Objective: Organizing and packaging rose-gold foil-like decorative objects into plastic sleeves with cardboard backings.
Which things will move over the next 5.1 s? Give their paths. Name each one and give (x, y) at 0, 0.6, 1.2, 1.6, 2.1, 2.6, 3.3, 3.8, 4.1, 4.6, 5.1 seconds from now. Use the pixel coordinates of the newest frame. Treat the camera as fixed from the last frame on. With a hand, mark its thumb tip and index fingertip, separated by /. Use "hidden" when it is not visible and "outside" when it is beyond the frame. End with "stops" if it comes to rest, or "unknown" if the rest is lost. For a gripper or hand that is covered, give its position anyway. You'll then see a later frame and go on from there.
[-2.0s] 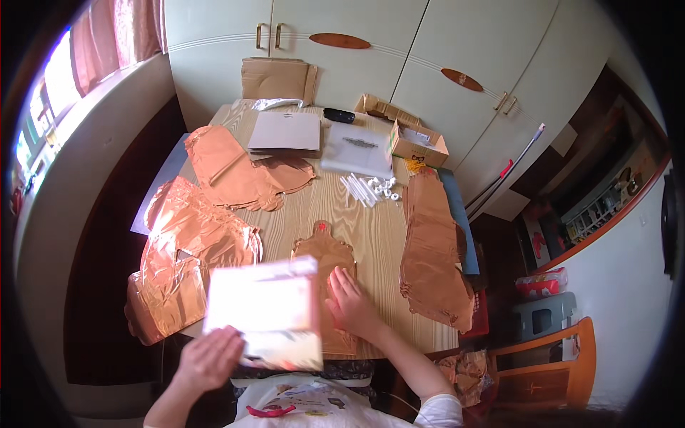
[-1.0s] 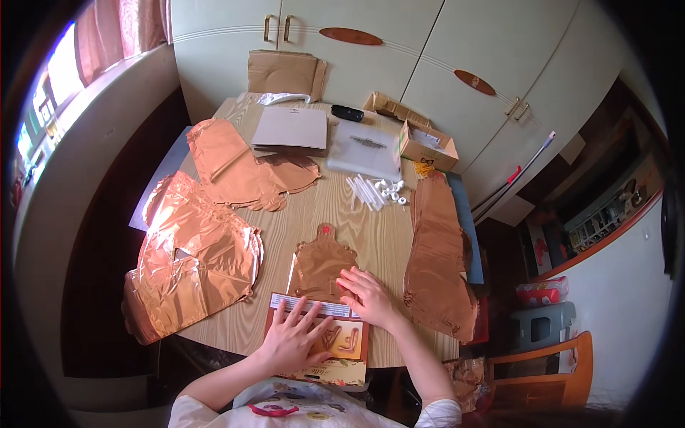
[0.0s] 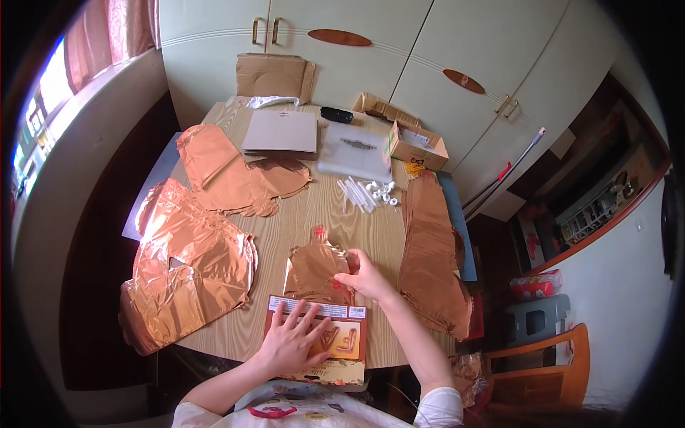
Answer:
rose-gold foil balloon bundle: (319, 276) (318, 267) (320, 259) (316, 257) (315, 302) (320, 306) (322, 304) (319, 302) (318, 302) (323, 297) (324, 301)
right hand: (336, 276)/(345, 252) (338, 301)/(346, 286) (338, 286)/(349, 281) (329, 287)/(332, 279) (336, 326)/(333, 319) (333, 331)/(329, 325) (337, 332)/(329, 324) (315, 335)/(321, 302) (316, 338)/(319, 302) (321, 340)/(323, 303) (328, 342)/(346, 304)

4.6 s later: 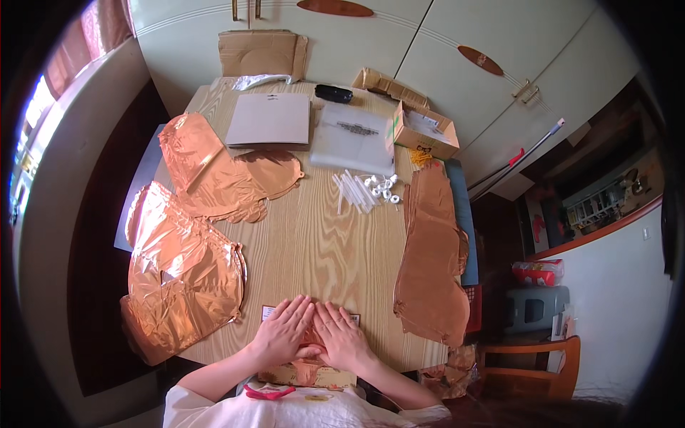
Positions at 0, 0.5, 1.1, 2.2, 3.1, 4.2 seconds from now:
left hand: (321, 350)/(310, 304) (305, 345)/(291, 301) (329, 344)/(321, 299) (324, 350)/(328, 314) (322, 354)/(331, 320) (319, 358)/(319, 316)
right hand: (315, 346)/(317, 310) (321, 348)/(340, 311) (324, 346)/(341, 310) (345, 324)/(344, 304) (344, 388)/(340, 368) (324, 333)/(330, 305)

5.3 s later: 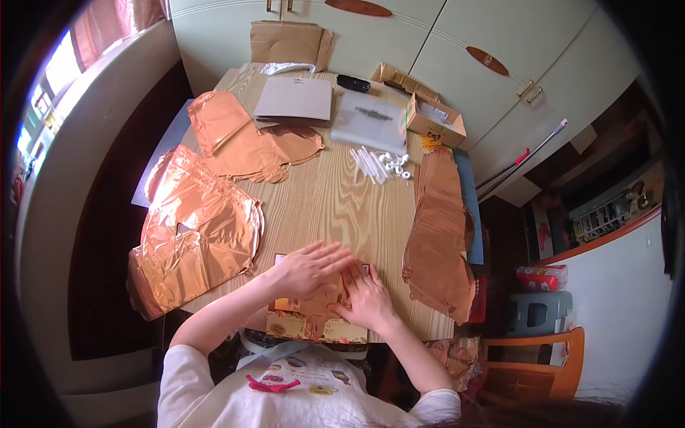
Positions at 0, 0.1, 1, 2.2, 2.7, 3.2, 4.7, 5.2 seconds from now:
left hand: (333, 291)/(346, 256) (339, 295)/(357, 263) (336, 291)/(355, 269) (339, 295)/(357, 270) (335, 311)/(356, 300) (334, 311)/(356, 303) (323, 302)/(323, 260) (300, 288)/(292, 248)
right hand: (330, 307)/(346, 266) (331, 305)/(347, 266) (330, 306)/(331, 299) (323, 334)/(326, 316) (322, 340)/(324, 319) (354, 272)/(348, 261) (333, 315)/(351, 262) (335, 315)/(351, 262)

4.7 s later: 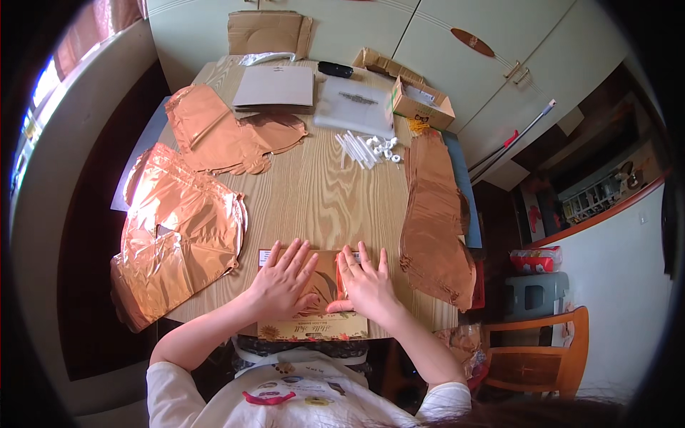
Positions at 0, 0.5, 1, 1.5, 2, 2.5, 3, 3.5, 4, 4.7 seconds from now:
cardboard backing card printed FALL: (312, 296) (312, 296) (312, 296) (340, 358) (444, 317) (390, 285) (318, 284) (327, 285) stops
rose-gold foil balloon bundle: (318, 282) (310, 281) (315, 279) (314, 281) (314, 289) (291, 312) (304, 278) (319, 280) stops
left hand: (316, 298)/(312, 253) (290, 285)/(278, 242) (322, 290)/(337, 262) (325, 292)/(341, 266) (327, 341)/(332, 292) (276, 336)/(285, 318) (279, 265)/(290, 267) (294, 274)/(302, 271) (326, 305)/(333, 262) (305, 321)/(310, 253)
right hand: (328, 311)/(343, 253) (330, 311)/(342, 252) (318, 332)/(327, 312) (359, 391)/(358, 389) (475, 339)/(482, 336) (425, 292)/(426, 277) (358, 287)/(360, 271) (328, 293)/(343, 246) (328, 301)/(342, 245) (339, 322)/(344, 249)

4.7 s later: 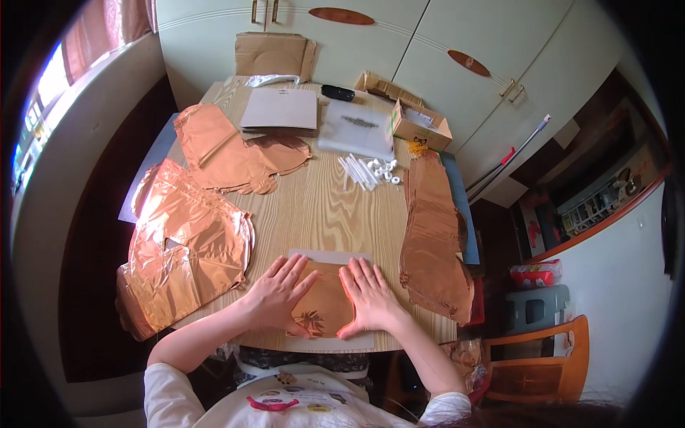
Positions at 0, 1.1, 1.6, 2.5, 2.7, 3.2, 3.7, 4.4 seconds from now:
cardboard backing card printed FALL: (330, 301) (280, 317) (275, 286) (296, 315) (296, 325) (300, 335) (288, 319) (280, 313)
rose-gold foil balloon bundle: (324, 299) (270, 323) (265, 299) (284, 322) (287, 329) (290, 337) (278, 324) (275, 320)
clear plastic sleeve with warning text: (356, 129) (356, 129) (348, 131) (342, 229) (339, 239) (348, 247) (341, 259) (339, 265)
left hand: (308, 334)/(314, 270) (264, 349)/(269, 340) (266, 329)/(273, 337) (276, 350)/(280, 334) (278, 350)/(285, 341) (280, 357)/(287, 349) (273, 344)/(279, 338) (277, 342)/(281, 341)
right hand: (341, 336)/(346, 267) (325, 197)/(327, 177) (348, 143)/(351, 132) (321, 239)/(318, 218) (324, 259)/(319, 242) (325, 266)/(325, 251) (334, 284)/(324, 270) (340, 309)/(345, 307)

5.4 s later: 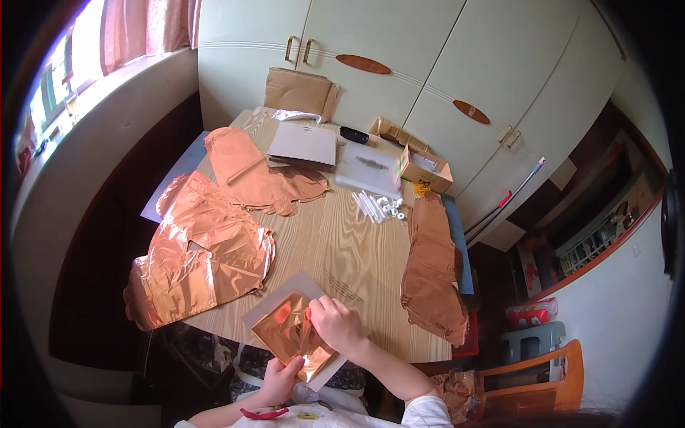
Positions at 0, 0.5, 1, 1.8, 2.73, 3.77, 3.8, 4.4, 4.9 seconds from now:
cardboard backing card printed FALL: (300, 327) (297, 335) (301, 330) (304, 325) (314, 318) (317, 305) (317, 305) (315, 292) (327, 271)
rose-gold foil balloon bundle: (292, 335) (288, 342) (298, 333) (301, 329) (313, 323) (317, 312) (317, 311) (319, 296) (330, 274)
clear plastic sleeve with warning text: (338, 297) (307, 322) (303, 327) (304, 325) (314, 318) (316, 309) (317, 308) (315, 296) (330, 277)
left hand: (300, 359)/(306, 354) (293, 368)/(298, 362) (283, 366)/(287, 369) (288, 366)/(297, 365) (283, 365)/(302, 361) (284, 338)/(292, 324) (282, 337)/(291, 324) (291, 321)/(298, 309) (293, 281)/(303, 264)
right hand: (314, 311)/(320, 312) (296, 336)/(297, 335) (294, 343)/(294, 336) (294, 365)/(287, 349) (302, 359)/(300, 344) (334, 345)/(326, 334) (336, 345)/(327, 333) (339, 328)/(332, 318) (371, 239)/(368, 232)

